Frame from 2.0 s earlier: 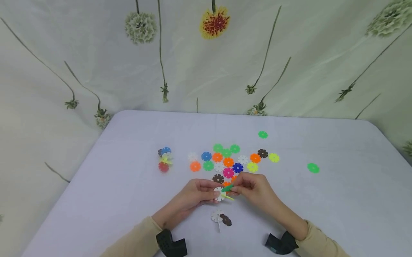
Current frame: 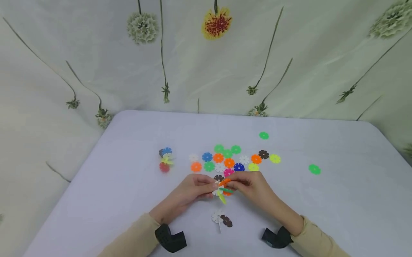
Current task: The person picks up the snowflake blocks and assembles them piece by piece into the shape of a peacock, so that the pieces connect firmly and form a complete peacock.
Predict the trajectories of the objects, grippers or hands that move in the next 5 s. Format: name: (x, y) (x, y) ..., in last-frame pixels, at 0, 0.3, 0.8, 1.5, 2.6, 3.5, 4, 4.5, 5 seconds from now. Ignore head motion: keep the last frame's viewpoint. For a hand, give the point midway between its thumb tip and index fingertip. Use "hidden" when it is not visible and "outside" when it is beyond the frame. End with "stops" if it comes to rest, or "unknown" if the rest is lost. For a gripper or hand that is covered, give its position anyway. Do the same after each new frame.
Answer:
white snowflake block with yellow piece attached: (218, 190) (197, 187) (186, 203) stops
dark green snowflake block: (226, 191) (206, 186) (193, 200) stops
orange snowflake block: (225, 181) (206, 180) (195, 194) stops
dark blue snowflake block: (239, 168) (237, 168) (238, 168) (242, 170) (225, 176) (224, 183) (224, 183) (223, 176) (221, 181)
orange snowflake block: (196, 166) (196, 166) (196, 166) (194, 168) (217, 178) (217, 177) (217, 177) (215, 170) (216, 171)
orange snowflake block: (227, 193) (227, 193) (227, 193) (227, 193) (227, 193) (229, 172) (227, 172) (217, 167) (226, 173)
left hand: (210, 186) (191, 182) (184, 182) (188, 168) (206, 175) (208, 174) (208, 174) (207, 169) (207, 170)
right hand: (217, 184) (226, 174) (231, 167) (234, 169) (217, 177) (224, 172) (220, 177) (231, 166) (242, 168)

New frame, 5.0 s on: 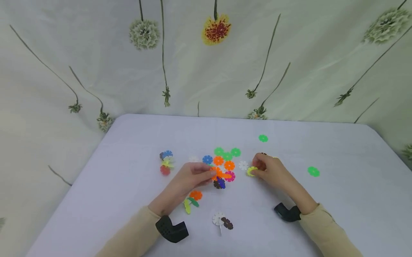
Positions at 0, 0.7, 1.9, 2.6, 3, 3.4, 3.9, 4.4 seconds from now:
dark blue snowflake block: (221, 183) (223, 193) (160, 191) stops
orange snowflake block: (216, 173) (222, 182) (162, 185) stops
orange snowflake block: (226, 176) (230, 186) (166, 188) stops
yellow snowflake block: (252, 171) (231, 176) (169, 182) stops
green snowflake block: (210, 168) (210, 168) (210, 168) (210, 169) (213, 167) (219, 175) (216, 169) (220, 171)
white snowflake block: (243, 165) hidden (243, 165) (244, 166) (240, 168) (231, 174) (226, 168) (226, 180)
left hand: (208, 173) (212, 179) (165, 169) (201, 169) (203, 165) (210, 173) (206, 168) (211, 175)
right hand: (242, 170) (226, 179) (235, 164) (237, 166) (231, 170) (224, 179) (229, 165) (247, 163)

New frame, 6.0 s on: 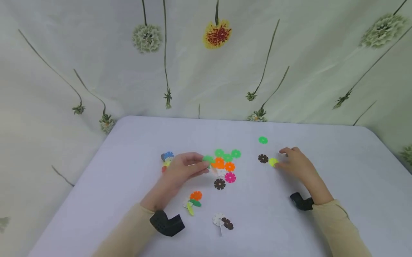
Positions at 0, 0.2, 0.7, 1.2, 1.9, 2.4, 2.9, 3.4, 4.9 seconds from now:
green snowflake block: (209, 160) (209, 160) (220, 168) (224, 176) (226, 177) (209, 139) (197, 139) hidden hidden
white snowflake block: (212, 170) (212, 170) (220, 179) (223, 186) (225, 187) (209, 146) (202, 145) (195, 144) (195, 144)
orange snowflake block: (216, 165) (216, 165) (227, 175) (232, 183) (234, 183) (215, 145) (201, 143) stops
yellow snowflake block: (273, 162) (271, 163) (272, 162) (236, 171) (234, 173) (217, 140) (204, 140) stops
brown snowflake block: (263, 158) (263, 158) (263, 158) (263, 158) (263, 158) (262, 158) (261, 158) (262, 161) (230, 166)
white snowflake block: (194, 161) (194, 161) (194, 161) (194, 161) (194, 161) (194, 161) (194, 161) hidden (222, 166)
left hand: (200, 164) (199, 163) (208, 168) (214, 174) (215, 176) (198, 142) (186, 138) unknown
right hand: (268, 160) (269, 165) (261, 163) (227, 174) (222, 178) (238, 157) (251, 154) (254, 159) (223, 167)

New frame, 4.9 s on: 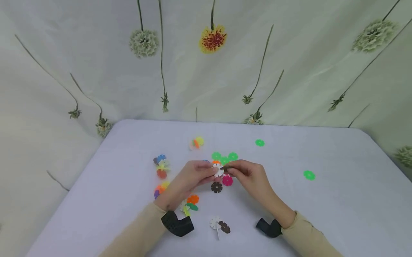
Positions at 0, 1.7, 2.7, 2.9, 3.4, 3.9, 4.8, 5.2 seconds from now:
brown snowflake block: (226, 168) (243, 192) (226, 179) (224, 176) (240, 142) stops
white snowflake block: (218, 169) (237, 181) (219, 172) (217, 170) (234, 140) stops
pink snowflake block: (227, 181) hidden (228, 173) (225, 171) (241, 137) stops
light blue snowflake block: (205, 161) (205, 161) (205, 161) (205, 161) (205, 161) (203, 164) (217, 169) (215, 168)
green snowflake block: (232, 156) (232, 156) (232, 156) (232, 156) (232, 156) (231, 155) (226, 168) (224, 166)
left hand: (210, 170) (225, 178) (209, 170) (209, 166) (197, 160) (197, 164) (206, 166) (205, 164)
right hand: (219, 170) (214, 180) (220, 177) (218, 173) (233, 140) (224, 155) (219, 172) (215, 168)

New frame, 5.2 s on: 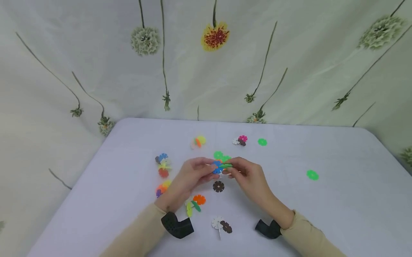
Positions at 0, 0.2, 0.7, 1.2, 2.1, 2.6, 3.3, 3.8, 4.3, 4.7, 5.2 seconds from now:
light blue snowflake block: (217, 168) (210, 160) (210, 163) (216, 171) (211, 164) (214, 170) (220, 178) (220, 183) (221, 181) (205, 153) (197, 152)
green snowflake block: (226, 166) (217, 160) (219, 168) (221, 179) (215, 174) (206, 175) (211, 184) (211, 187) (211, 185) (200, 161) (192, 159)
brown snowflake block: (218, 186) (218, 186) (222, 182) (225, 165) (219, 160) (218, 179) (225, 187) (223, 191) (223, 191) (211, 156) (203, 155)
orange snowflake block: (228, 168) (228, 168) (228, 168) (228, 168) (228, 168) (230, 166) (222, 165) (221, 171) (222, 171) (199, 145) (197, 144)
left hand: (207, 164) (202, 159) (203, 164) (207, 169) (203, 164) (204, 166) (209, 173) (211, 176) (211, 175) (193, 153) (184, 151)
right hand: (217, 167) (216, 173) (215, 177) (221, 165) (219, 160) (220, 166) (215, 162) (215, 168) (216, 168) (252, 158) (316, 175)

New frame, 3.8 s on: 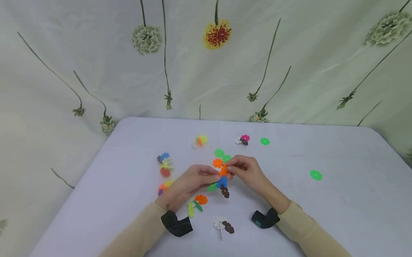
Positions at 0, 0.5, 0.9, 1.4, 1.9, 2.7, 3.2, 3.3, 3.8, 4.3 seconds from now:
light blue snowflake block: (222, 183) (223, 181) (207, 152) (199, 151) (202, 152) (206, 155) (226, 180) (226, 182) (232, 183) (225, 179)
green snowflake block: (212, 187) (212, 186) (202, 160) (194, 158) (198, 160) (203, 163) (217, 186) (219, 189) hidden hidden
brown snowflake block: (225, 191) (225, 191) (213, 155) (205, 155) (208, 156) (215, 159) (232, 188) (232, 192) (235, 189) (225, 185)
orange snowflake block: (223, 171) (224, 171) (201, 144) (198, 144) (199, 144) (201, 145) (225, 168) (227, 170) (225, 176) (224, 170)
green snowflake block: (316, 175) (316, 175) (316, 175) (316, 175) (313, 175) (305, 169) (237, 171) (236, 173) (232, 172) (236, 170)
left hand: (213, 176) (213, 175) (195, 152) (186, 150) (189, 152) (194, 157) (214, 176) (215, 178) (219, 176) (215, 171)
right hand: (217, 168) (218, 167) (254, 158) (320, 175) (306, 182) (294, 166) (228, 169) (227, 173) (225, 172) (229, 166)

